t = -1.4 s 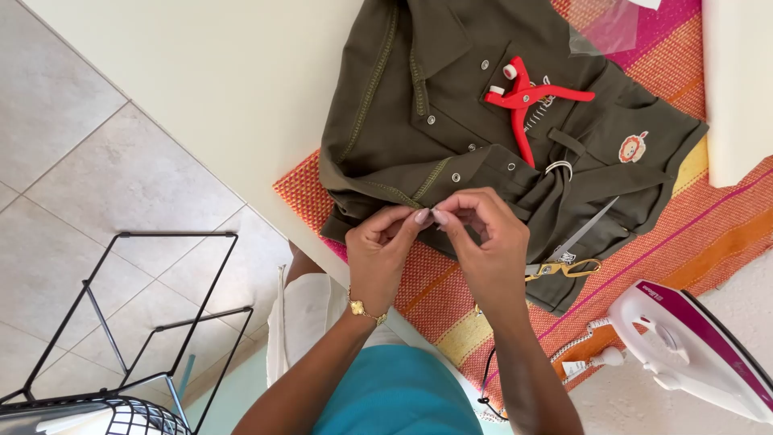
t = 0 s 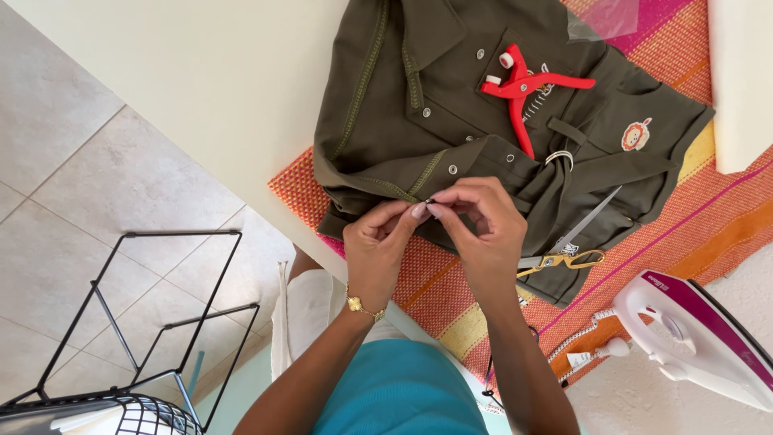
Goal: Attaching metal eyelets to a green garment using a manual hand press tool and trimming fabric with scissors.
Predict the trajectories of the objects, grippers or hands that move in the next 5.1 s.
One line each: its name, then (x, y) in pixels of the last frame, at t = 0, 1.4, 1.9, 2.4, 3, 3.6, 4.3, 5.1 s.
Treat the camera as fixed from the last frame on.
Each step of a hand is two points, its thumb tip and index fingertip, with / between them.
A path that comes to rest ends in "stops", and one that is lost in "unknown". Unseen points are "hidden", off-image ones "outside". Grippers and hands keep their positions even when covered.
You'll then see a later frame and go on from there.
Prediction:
red snap pliers: (523, 88) (523, 88) (523, 88) (523, 88) (523, 88) (523, 88) (523, 88) (573, 81)
right hand: (431, 203)/(439, 194) (432, 202)/(441, 199) (431, 203)/(439, 200) (430, 200)/(447, 197) (448, 203)/(460, 197) (427, 197)/(440, 191) (455, 193)/(452, 190) (534, 117)/(590, 66)

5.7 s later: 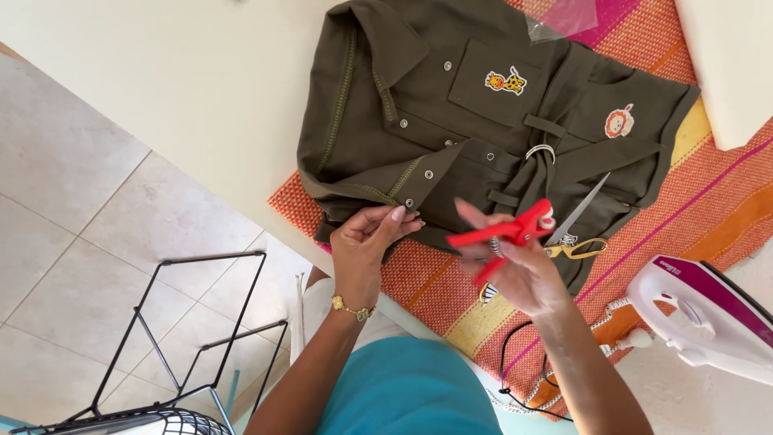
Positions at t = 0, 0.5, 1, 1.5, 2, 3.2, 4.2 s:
red snap pliers: (510, 234) (447, 339) (444, 224) (435, 221) (436, 220) (439, 221) (447, 223)
right hand: (499, 247)/(485, 224) (436, 364)/(410, 360) (445, 252)/(456, 258) (437, 245)/(461, 255) (432, 241)/(463, 249) (428, 235)/(449, 252) (435, 240)/(451, 255)

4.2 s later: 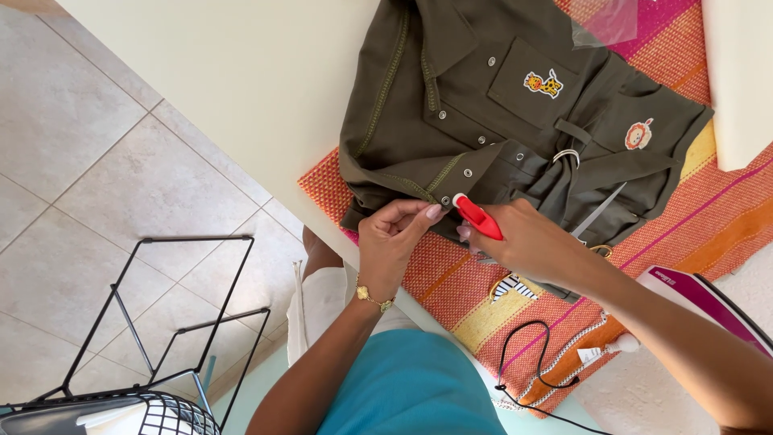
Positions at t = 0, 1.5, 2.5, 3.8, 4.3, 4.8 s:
red snap pliers: (478, 219) (481, 224) (524, 202) stops
right hand: (465, 235)/(477, 250) (476, 236)/(485, 251) (452, 201)/(450, 205) (445, 199)/(443, 199) (478, 200)/(471, 195) (476, 204)/(476, 202)

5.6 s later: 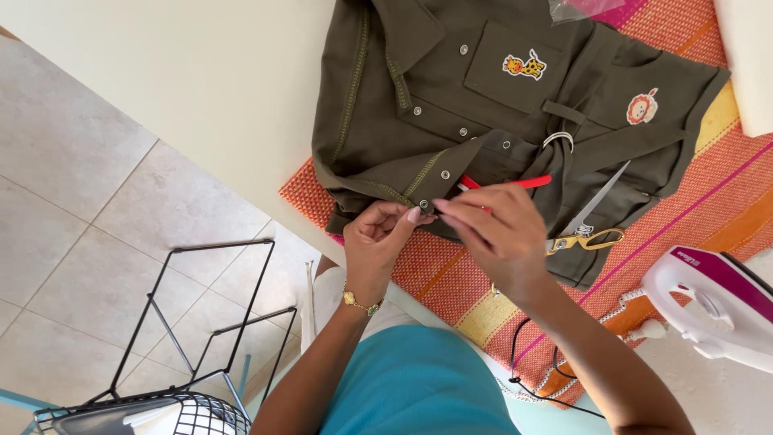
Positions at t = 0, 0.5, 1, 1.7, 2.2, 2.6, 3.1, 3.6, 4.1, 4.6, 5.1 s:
small metal snap ring: (423, 203) hidden hidden hidden (444, 213) (422, 202) (422, 203) (421, 204) stops
right hand: (443, 211)/(440, 209) (428, 199)/(423, 201) (463, 189)/(465, 183) (452, 185)/(456, 195) (444, 215)/(446, 214) (424, 200)/(426, 201) (430, 199)/(433, 191) (423, 204)/(422, 196) (424, 205)/(418, 195) (424, 205)/(424, 195) (421, 199)/(420, 197)

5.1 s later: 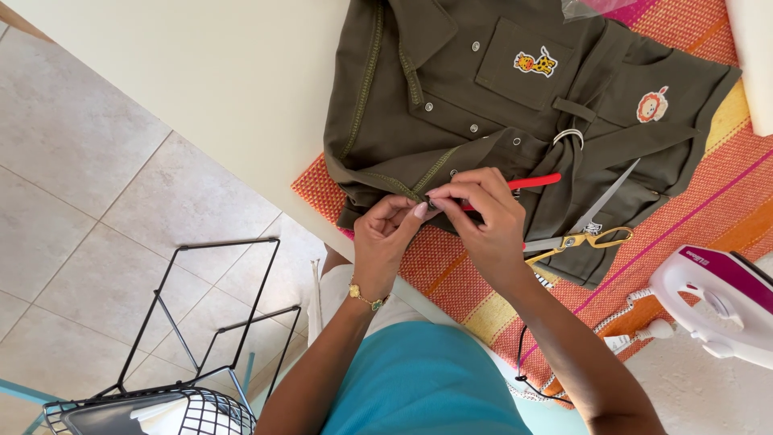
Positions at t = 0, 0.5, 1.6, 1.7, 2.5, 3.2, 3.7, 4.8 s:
left hand: (428, 206)/(424, 204) (425, 211)/(419, 211) (427, 210)/(406, 209) stops
right hand: (434, 193)/(433, 191) (432, 205)/(440, 199) (438, 200)/(444, 198) (439, 201)/(444, 198) (440, 208)/(444, 201) (441, 208)/(452, 199) (440, 201)/(446, 189) (438, 202)/(434, 190)

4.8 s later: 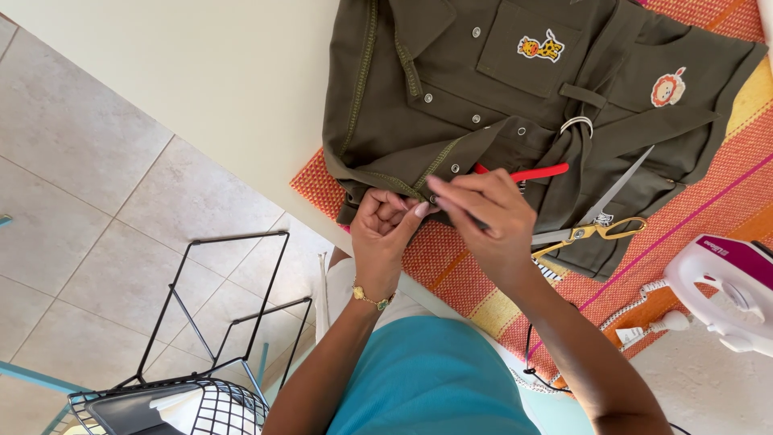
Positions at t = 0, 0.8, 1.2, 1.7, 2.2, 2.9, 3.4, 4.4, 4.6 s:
red snap pliers: (513, 178) (513, 178) (513, 178) (513, 178) (513, 178) (513, 178) (548, 271) (466, 266) (410, 270)
left hand: (426, 204)/(404, 206) (422, 207)/(402, 207) (420, 208)/(401, 210) (422, 209)/(401, 210) (423, 207)/(402, 209) (420, 209)/(402, 203) (417, 209)/(400, 202) (414, 213)/(399, 206) (413, 214)/(397, 206)
right hand: (437, 199)/(433, 186) (432, 198)/(434, 192) (428, 202)/(429, 194) (443, 211)/(435, 203) (449, 210)/(440, 203) (514, 209)/(514, 175) (512, 238)/(528, 222) (463, 254)/(478, 262) (451, 251)/(472, 254)

